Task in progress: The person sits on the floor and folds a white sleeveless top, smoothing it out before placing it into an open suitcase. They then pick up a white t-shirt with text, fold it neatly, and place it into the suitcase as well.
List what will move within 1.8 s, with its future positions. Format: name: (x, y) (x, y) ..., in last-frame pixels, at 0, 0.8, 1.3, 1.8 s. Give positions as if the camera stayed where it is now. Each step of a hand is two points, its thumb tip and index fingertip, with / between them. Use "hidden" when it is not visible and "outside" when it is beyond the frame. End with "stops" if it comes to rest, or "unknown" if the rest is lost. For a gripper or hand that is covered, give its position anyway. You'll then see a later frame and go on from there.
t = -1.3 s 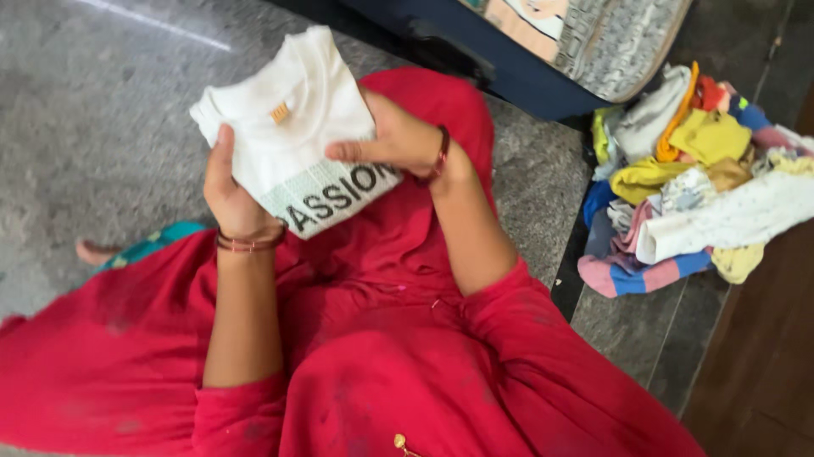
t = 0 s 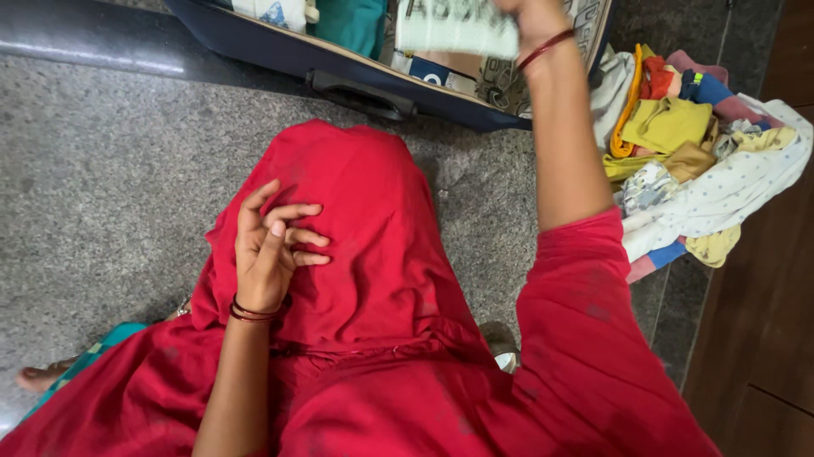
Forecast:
white t-shirt with text: (455, 23) (418, 49) (412, 46) (402, 53)
left hand: (278, 221)/(275, 183) (278, 222)/(283, 188) (267, 223)/(276, 192) (239, 221)/(241, 198)
right hand: outside (433, 94)/(415, 16) (398, 82)/(407, 12) unknown

